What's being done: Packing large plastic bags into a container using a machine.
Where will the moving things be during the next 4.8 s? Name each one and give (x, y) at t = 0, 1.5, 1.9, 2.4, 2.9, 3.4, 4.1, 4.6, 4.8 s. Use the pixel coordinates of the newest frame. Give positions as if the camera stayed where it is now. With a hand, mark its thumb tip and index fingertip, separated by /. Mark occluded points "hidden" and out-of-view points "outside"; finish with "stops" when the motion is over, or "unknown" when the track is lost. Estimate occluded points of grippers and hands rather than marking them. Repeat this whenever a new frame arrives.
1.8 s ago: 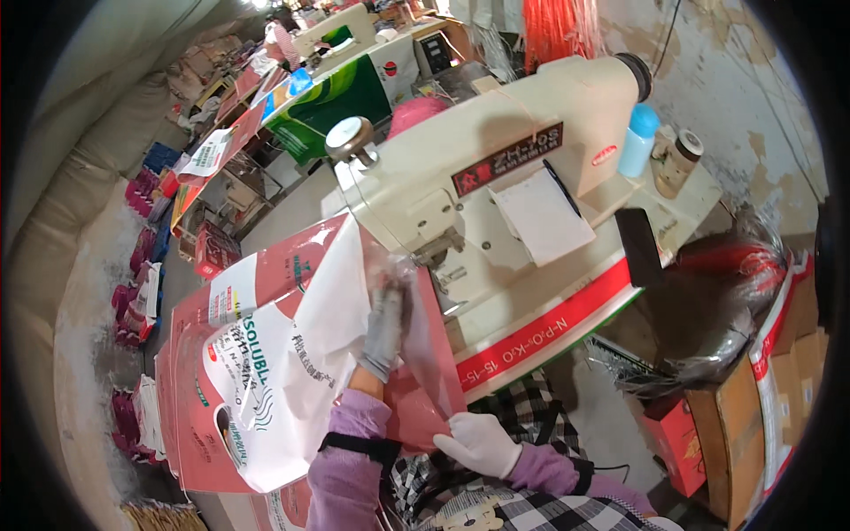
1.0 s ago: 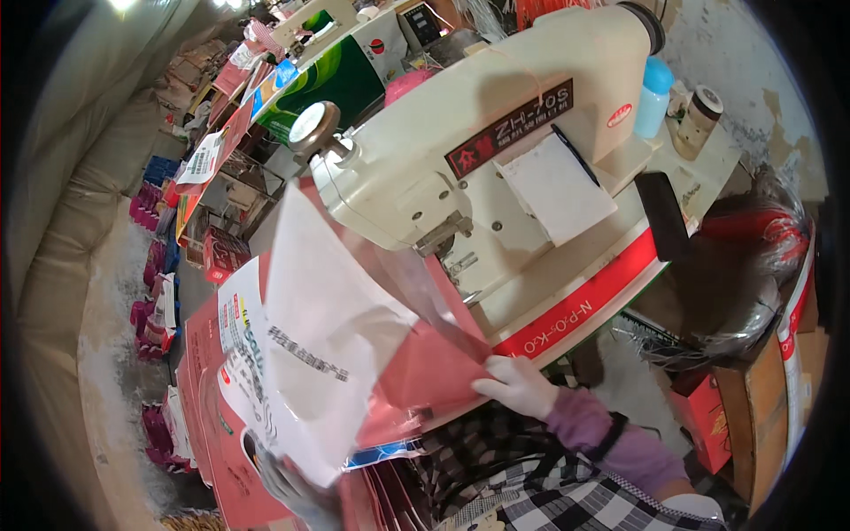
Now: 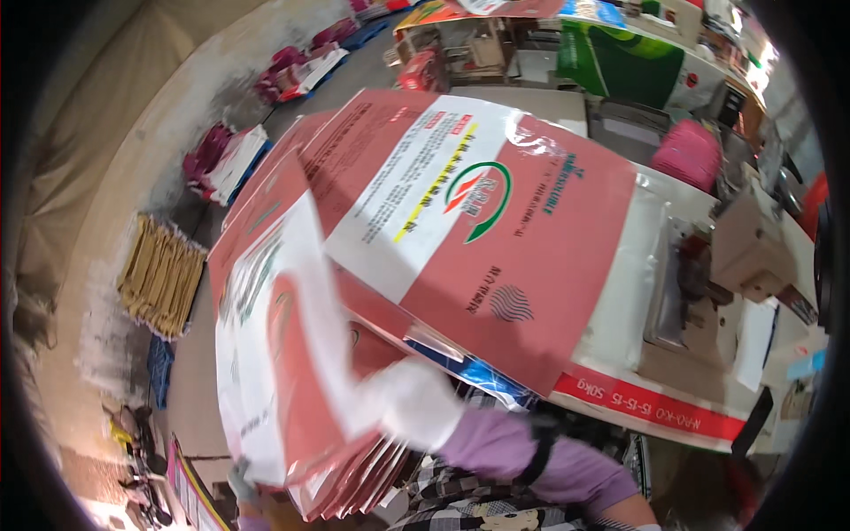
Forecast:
red and white printed plastic bag: (286, 358) (481, 464) stops
red and white printed plastic bag: (465, 226) (501, 219) (501, 226) (501, 226) (490, 228) (470, 264) (440, 282) (548, 293) (577, 312)
left hand: (244, 464)/(246, 460) (586, 368)/(596, 357) (586, 360)/(594, 361) (566, 340)/(565, 317) (545, 344)/(541, 347) (375, 428)/(366, 426) (336, 442)/(349, 426) (622, 198)/(626, 196) (653, 251)/(655, 251)
right hand: (374, 403)/(377, 402) (613, 345)/(609, 344) (598, 345)/(584, 361) (549, 381)/(564, 380) (523, 402)/(538, 357) (596, 319)/(606, 302) (620, 297)/(622, 282) (622, 438)/(631, 421) (611, 485)/(625, 469)

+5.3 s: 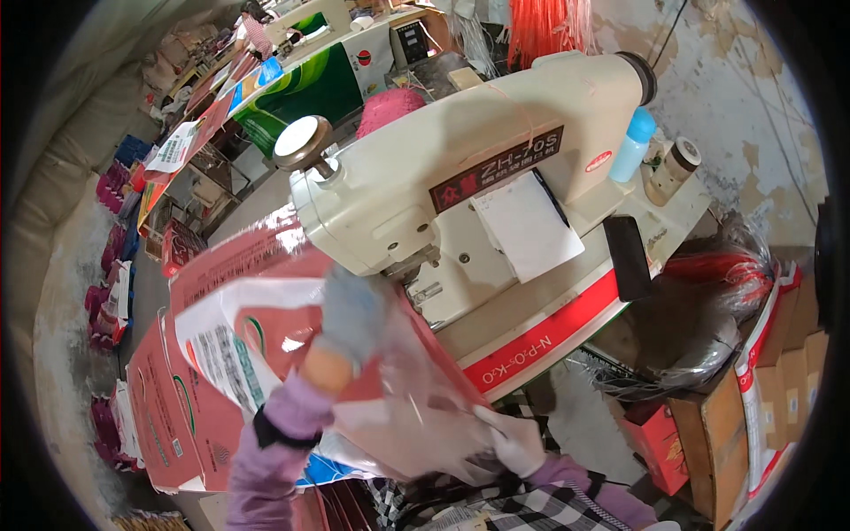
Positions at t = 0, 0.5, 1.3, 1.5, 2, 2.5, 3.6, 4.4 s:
red and white printed plastic bag: (319, 365) (262, 386) (306, 408) (316, 401) (269, 373) (266, 383) (297, 384) (235, 281)
left hand: (377, 322)/(373, 305) (381, 499)/(378, 499) (454, 519)/(445, 508) (375, 425)/(383, 406) (426, 445)/(411, 444) (419, 478)/(410, 441) (315, 407)/(315, 397) (33, 258)/(35, 250)
right hand: (489, 428)/(473, 406) (375, 406)/(369, 376) (437, 435)/(444, 391) (437, 442)/(431, 392) (402, 344)/(401, 311) (410, 428)/(399, 407) (420, 385)/(422, 329) (362, 438)/(358, 411)

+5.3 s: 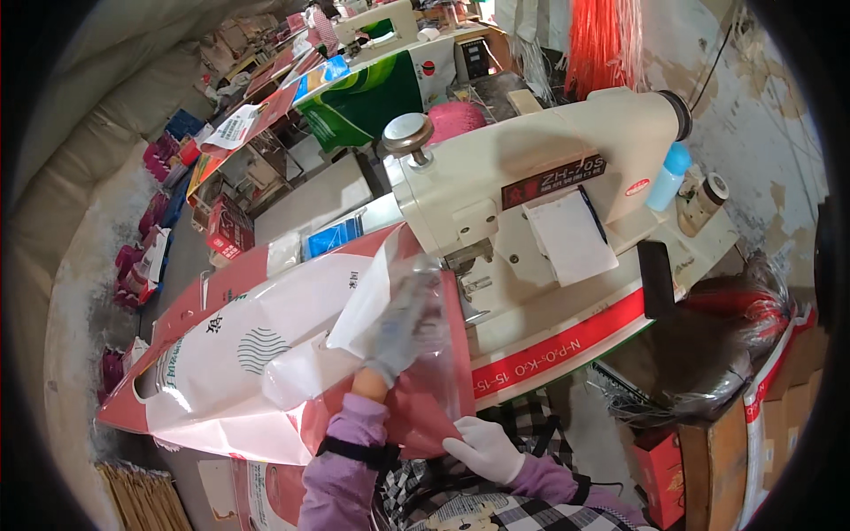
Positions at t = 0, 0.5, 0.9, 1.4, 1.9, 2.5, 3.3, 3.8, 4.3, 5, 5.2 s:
red and white printed plastic bag: (286, 352) (296, 361) (303, 291) (241, 400) outside (308, 518) (308, 515) (299, 515) (299, 517) (296, 517) (310, 517)
stack of red and white bags: (375, 503) (375, 503) (375, 503) (375, 503) (375, 503) outside (314, 511) (313, 510) (313, 514) (308, 512) (336, 515)
left hand: (417, 315)/(403, 287) (388, 481)/(385, 459) (251, 392)/(253, 380) (268, 521)/(261, 507) outside outside outside outside outside outside outside
right hand: (439, 446)/(434, 443) (475, 414)/(480, 417) (372, 397)/(383, 385) (335, 357)/(331, 310) (338, 455)/(326, 449) (407, 511)/(392, 512) (387, 453)/(384, 445) (385, 493)/(382, 487) (377, 505)/(375, 499) (368, 471)/(353, 463) (400, 484)/(404, 474)

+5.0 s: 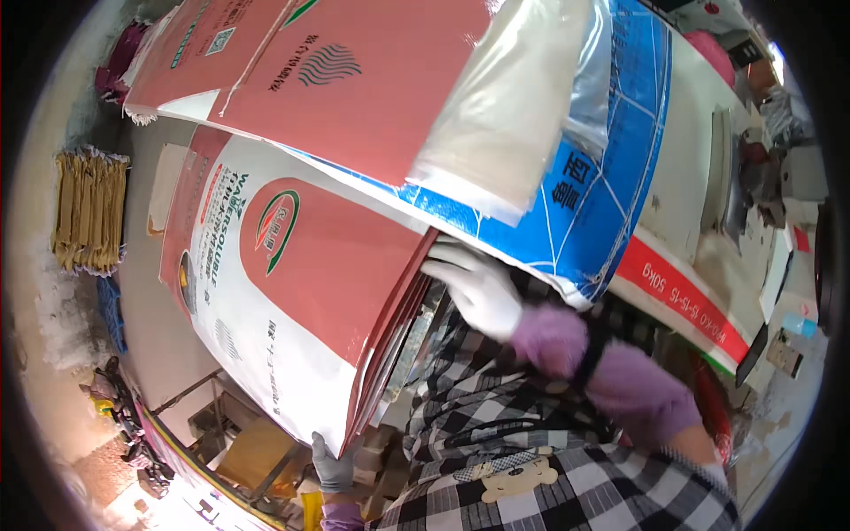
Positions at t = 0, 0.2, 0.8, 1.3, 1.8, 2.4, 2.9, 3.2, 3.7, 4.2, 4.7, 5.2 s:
red and white printed plastic bag: (286, 279) (289, 274) (284, 281) (274, 288) (279, 286) (218, 288) (241, 239) (239, 251) (242, 247) (235, 245) (276, 208) (239, 248)
dark MARINEPLEX plywood board: hidden hidden (421, 303) (420, 331) (462, 503) (331, 328) (342, 302) (340, 304) (341, 305) (338, 300) (372, 291) (329, 305)
stack of red and white bags: (385, 339) (395, 333) (380, 337) (369, 343) (374, 342) (388, 404) (404, 363) (397, 368) (402, 358) (410, 337) (444, 328) (409, 336)
left hand: (328, 432)/(332, 415) (318, 430)/(334, 416) (317, 393)/(326, 386) (306, 420)/(310, 411) (317, 399)/(327, 395) (335, 411)/(340, 409) (328, 421)/(330, 421) (334, 427)/(336, 424) (331, 424)/(334, 423) (336, 412)/(364, 399) (379, 413)/(379, 402) (369, 421)/(360, 416)
right hand: (458, 277)/(446, 253) (431, 296)/(439, 284) (448, 270)/(453, 272) (424, 289)/(437, 284) (538, 489)/(524, 469) (431, 312)/(421, 310) (425, 310)/(421, 304) (405, 274)/(390, 273) (418, 268)/(401, 268) (427, 244)/(433, 232) (445, 235)/(441, 226) (432, 264)/(438, 260)

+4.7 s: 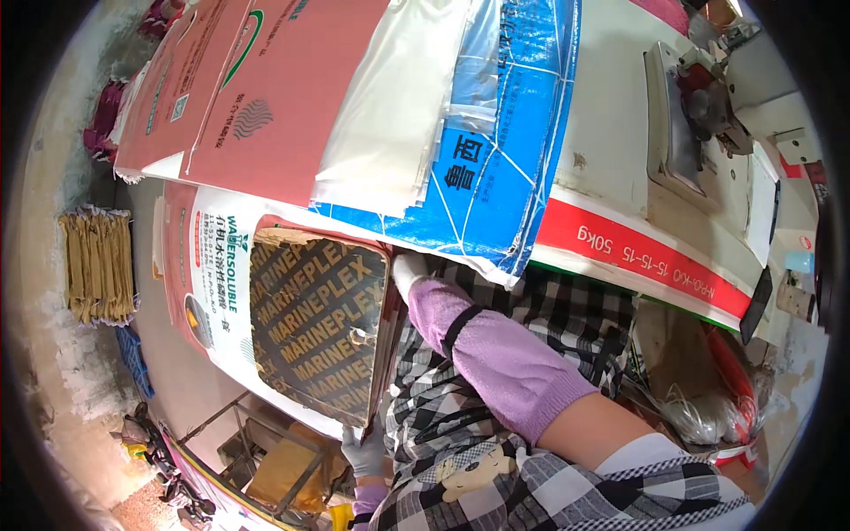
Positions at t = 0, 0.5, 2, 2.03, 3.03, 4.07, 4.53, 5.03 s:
red and white printed plastic bag: (226, 272) (206, 311) (204, 324) (211, 326) (198, 285) stops
red and white printed plastic bag: (252, 86) (252, 86) (252, 86) (252, 86) (252, 86) (286, 66) (343, 79) (357, 52)
dark MARINEPLEX plywood board: (319, 325) (290, 346) (299, 344) (301, 345) (266, 339) (298, 315) stops
stack of red and white bags: (385, 345) (358, 358) (212, 340) (217, 342) (188, 302) stops
stack of red bags with clear liners: (292, 106) (292, 106) (292, 106) (292, 106) (292, 106) (320, 74) (361, 88) (389, 62)
left hand: (354, 433)/(354, 423) (354, 443)/(345, 441) (266, 425)/(269, 420) (266, 427)/(270, 422) (236, 376)/(225, 377) (137, 218)/(147, 198) (290, 199)/(268, 149) (104, 96)/(94, 91)
right hand: (380, 262)/(377, 255) (372, 291)/(380, 286) (331, 246)/(324, 232) (338, 239)/(333, 225) (344, 346)/(322, 336) (413, 175)/(421, 158) (507, 283)/(494, 253) (495, 284)/(502, 236)

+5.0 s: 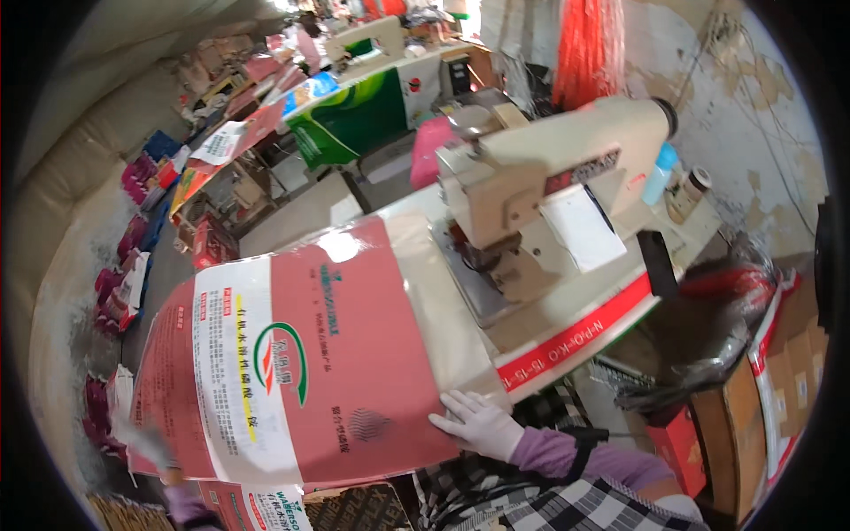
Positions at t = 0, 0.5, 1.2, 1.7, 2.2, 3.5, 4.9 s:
red and white printed plastic bag: (292, 358) (294, 373) (301, 368) (300, 370) (299, 369) (285, 425) (271, 438)
stack of red bags with clear liners: (312, 358) (323, 378) stops
left hand: (144, 412)/(129, 404) (457, 383)/(450, 374) (439, 371)/(441, 364) (404, 399)/(407, 389) (366, 409)/(372, 405) outside (166, 333)/(169, 321)
right hand: (457, 439)/(435, 414) (533, 365)/(532, 373) (453, 378)/(452, 386) (464, 380)/(459, 398) (479, 386)/(491, 381) (423, 323)/(426, 308) (390, 491)/(373, 472)

